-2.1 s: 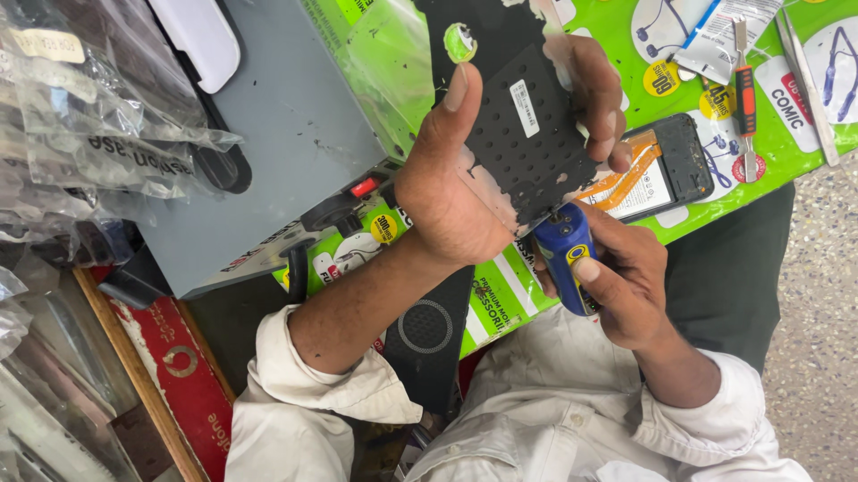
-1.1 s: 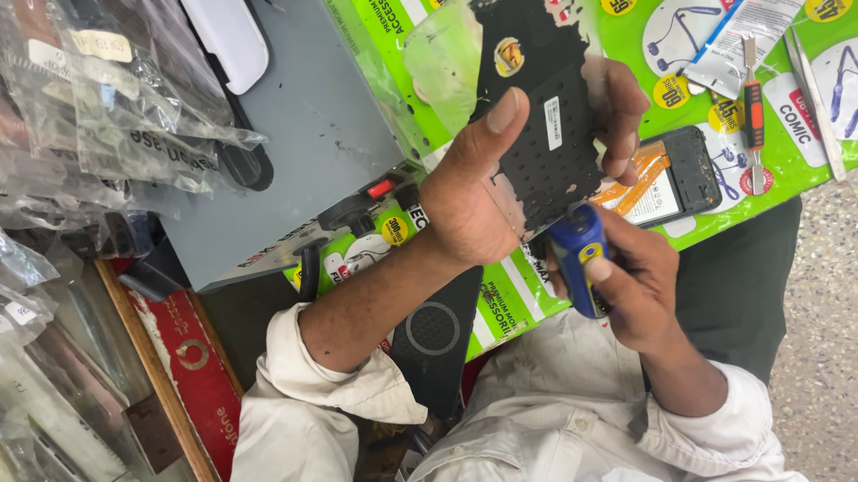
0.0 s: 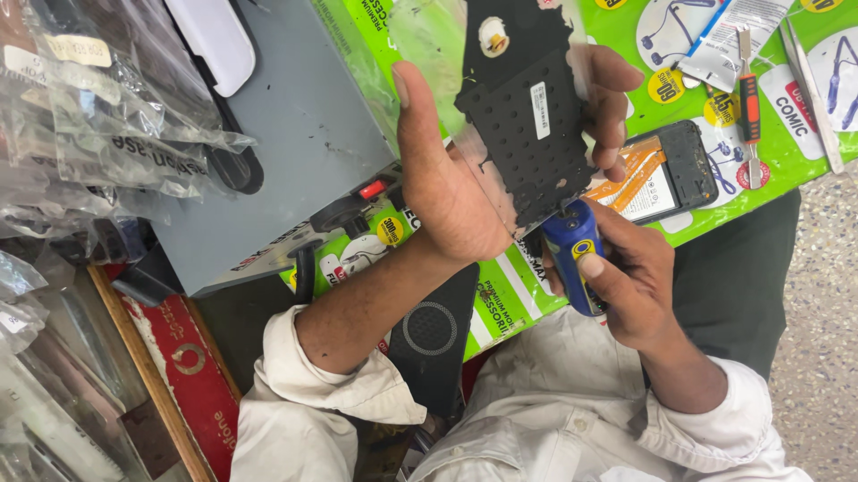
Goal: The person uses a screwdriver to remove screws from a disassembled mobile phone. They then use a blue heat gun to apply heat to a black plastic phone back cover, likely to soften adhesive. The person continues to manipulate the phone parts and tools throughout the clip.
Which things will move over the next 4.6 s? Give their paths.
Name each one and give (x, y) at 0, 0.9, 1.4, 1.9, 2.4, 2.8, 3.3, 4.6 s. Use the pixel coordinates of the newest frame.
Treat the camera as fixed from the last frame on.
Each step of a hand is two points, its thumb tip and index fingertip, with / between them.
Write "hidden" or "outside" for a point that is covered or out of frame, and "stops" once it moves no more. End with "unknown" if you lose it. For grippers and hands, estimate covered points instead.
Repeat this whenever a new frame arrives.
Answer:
clear and black phone back cover: (512, 94) (507, 99) (509, 96) (507, 97) (523, 102) (529, 103) (536, 103) (487, 90)
blue handheld electric tool: (576, 257) (575, 259) (592, 251) (612, 247) (590, 251) (583, 252) (575, 254) (559, 262)
left hand: (380, 77)/(596, 111) (369, 89)/(590, 109) (370, 80)/(593, 110) (359, 68)/(595, 123) (391, 82)/(608, 122) (399, 83)/(610, 136) (403, 73)/(613, 101) (359, 80)/(560, 59)
right hand: (583, 266)/(554, 221) (582, 266)/(557, 212) (611, 254)/(573, 219) (646, 242)/(592, 202) (608, 253)/(571, 222) (605, 255)/(567, 220) (590, 256)/(559, 214) (562, 271)/(550, 217)

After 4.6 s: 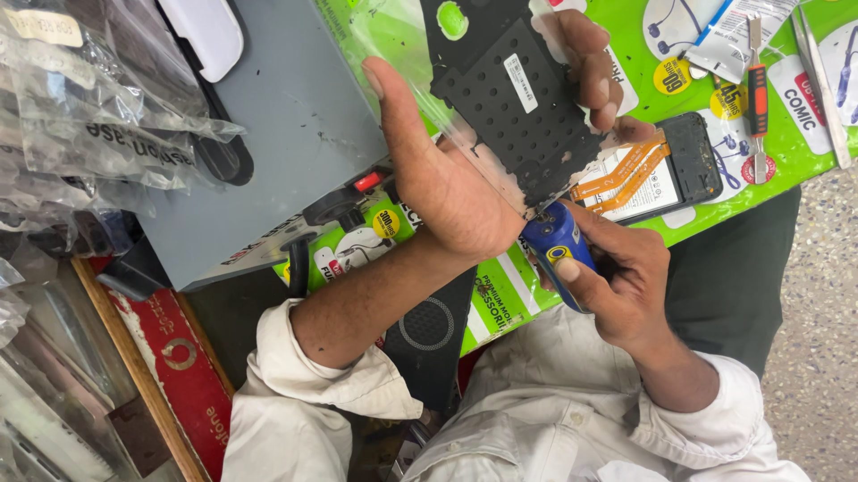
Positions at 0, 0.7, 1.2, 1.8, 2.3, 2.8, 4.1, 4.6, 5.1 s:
blue handheld electric tool: (559, 257) (566, 253) (554, 258) (552, 256) (570, 255) (563, 257) (597, 246) (560, 259) (564, 260)
left hand: (354, 66)/(567, 46) (356, 69)/(561, 64) (359, 80)/(568, 55) (351, 91)/(578, 84) (328, 83)/(580, 99) (356, 88)/(580, 87) (339, 77)/(576, 79) (360, 86)/(574, 87) (351, 101)/(572, 82)
right hand: (562, 266)/(550, 211) (569, 259)/(561, 206) (556, 269)/(549, 214) (555, 270)/(546, 214) (579, 262)/(559, 207) (571, 270)/(554, 214) (610, 251)/(572, 216) (567, 272)/(552, 218) (572, 271)/(556, 215)

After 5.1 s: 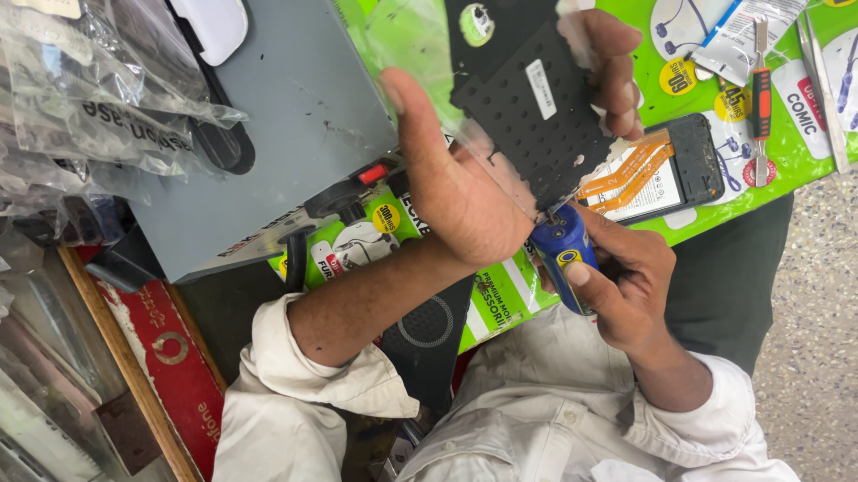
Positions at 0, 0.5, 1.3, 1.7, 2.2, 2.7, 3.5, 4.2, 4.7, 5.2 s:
clear and black phone back cover: (509, 80) (474, 98) (516, 82) (512, 80) (497, 99) (505, 123) outside (641, 0) (774, 24) (687, 74)
blue handheld electric tool: (566, 258) (570, 252) (563, 257) (565, 255) (567, 249) (568, 252) (796, 148) (757, 76) (816, 78) (816, 78)
left hand: (360, 88)/(589, 75) (332, 130)/(565, 90) (382, 94)/(603, 67) (386, 95)/(597, 64) (379, 191)/(569, 61) (479, 237)/(566, 66) (577, 66)/(577, 21) (604, 97)/(575, 63) (681, 202)/(739, 118) (653, 141)/(693, 62)
right hand: (574, 269)/(559, 213) (577, 264)/(562, 208) (569, 268)/(548, 213) (570, 265)/(551, 209) (573, 260)/(554, 203) (578, 255)/(553, 206) (820, 139)/(832, 72) (746, 97)/(790, 34) (750, 108)/(709, 34) (691, 116)/(618, 102)

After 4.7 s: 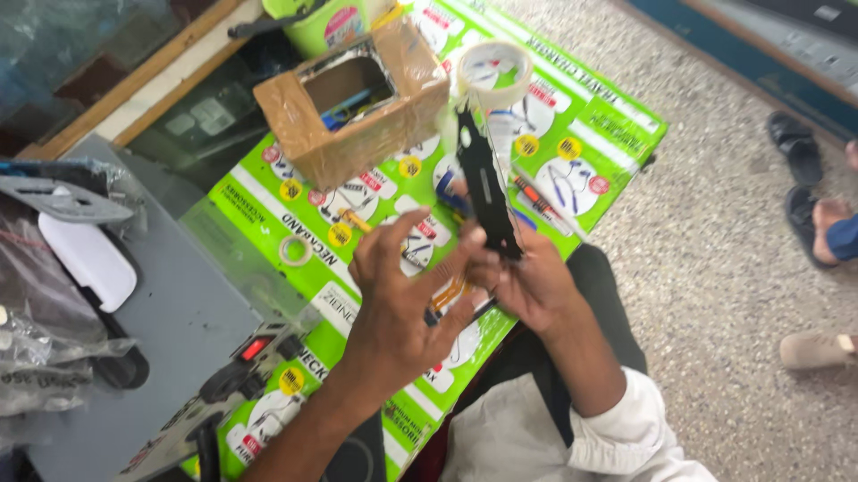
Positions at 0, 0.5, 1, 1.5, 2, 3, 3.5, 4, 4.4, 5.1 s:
clear and black phone back cover: (485, 181) (463, 213) (442, 195) (474, 222) (425, 203) (357, 215) (375, 229) (373, 232) (419, 280) (438, 263)
left hand: (474, 297)/(471, 241) (441, 265)/(436, 218) (432, 262)/(428, 255) (444, 274)/(438, 272) (425, 260)/(414, 243) (378, 215)/(350, 172) (379, 222)/(361, 176) (384, 239)/(372, 187) (420, 306)/(414, 238) (397, 306)/(455, 228)
right hand: (496, 226)/(460, 191) (478, 236)/(434, 240) (480, 229)/(481, 194) (604, 194)/(550, 172) (463, 244)/(464, 206) (427, 288)/(421, 248) (482, 261)/(447, 270) (481, 295)/(449, 291) (491, 308)/(477, 285) (454, 285)/(534, 263)

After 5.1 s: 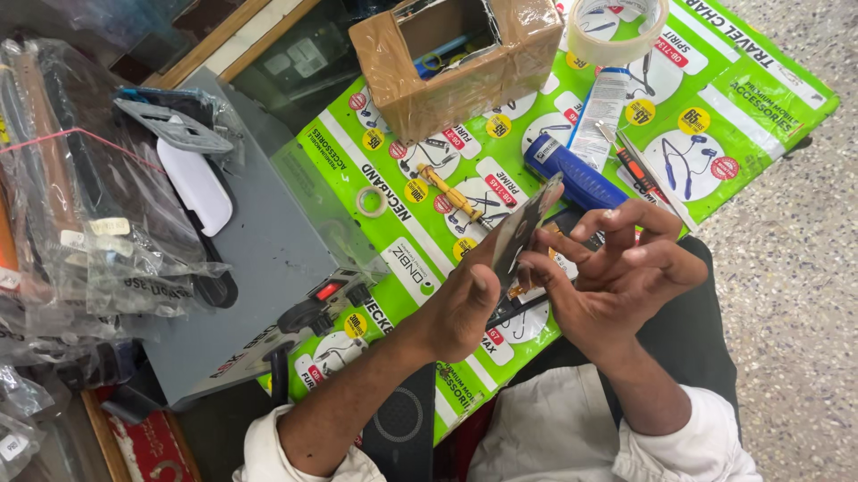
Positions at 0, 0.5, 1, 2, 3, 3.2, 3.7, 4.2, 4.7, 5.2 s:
clear and black phone back cover: (520, 234) (534, 246) (504, 253) (428, 224) (506, 239) (507, 240) (516, 238) (518, 266) (484, 262) (457, 247)
left hand: (475, 274)/(544, 199) (500, 312)/(548, 194) (479, 292)/(528, 204) (454, 223)/(460, 194) (428, 199)/(539, 189) (432, 205)/(538, 188) (480, 220)/(552, 242) (493, 267)/(535, 216) (439, 243)/(484, 208) (415, 227)/(424, 213)
right hand: (530, 260)/(631, 249) (534, 257)/(626, 244) (533, 257)/(601, 211) outside (568, 217)/(570, 206) (566, 224)/(567, 209) (553, 244)/(630, 246) (570, 280)/(555, 259) (521, 294)/(528, 277) (533, 275)/(547, 265)

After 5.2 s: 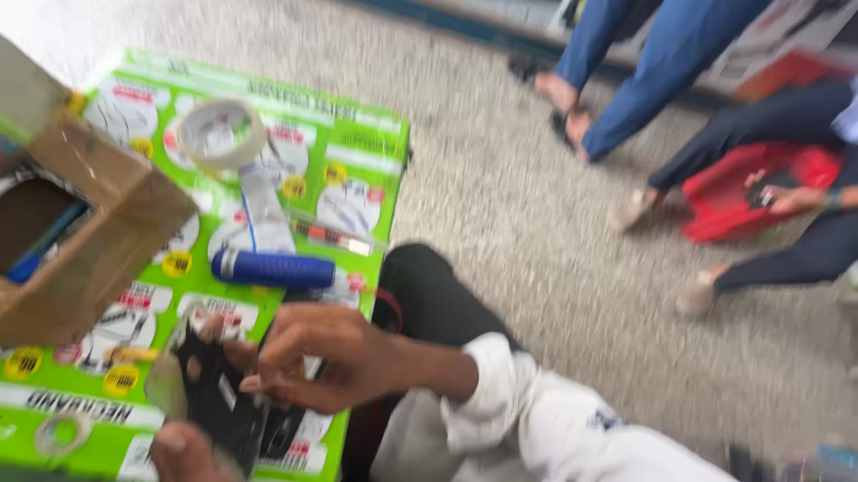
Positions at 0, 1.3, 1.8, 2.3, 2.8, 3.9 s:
clear and black phone back cover: (210, 395) (212, 338) (218, 322) (163, 393) (167, 407) (178, 399)
left hand: (165, 402)/(179, 373) (180, 359)/(175, 318) (185, 366)/(187, 356) (65, 441)/(140, 317) (9, 453)/(200, 329) (18, 438)/(173, 335)
right hand: (265, 384)/(265, 370) (281, 336)/(278, 290) (290, 312)/(293, 270) (257, 430)/(258, 403) (326, 287)/(362, 270) (288, 293)/(295, 291)

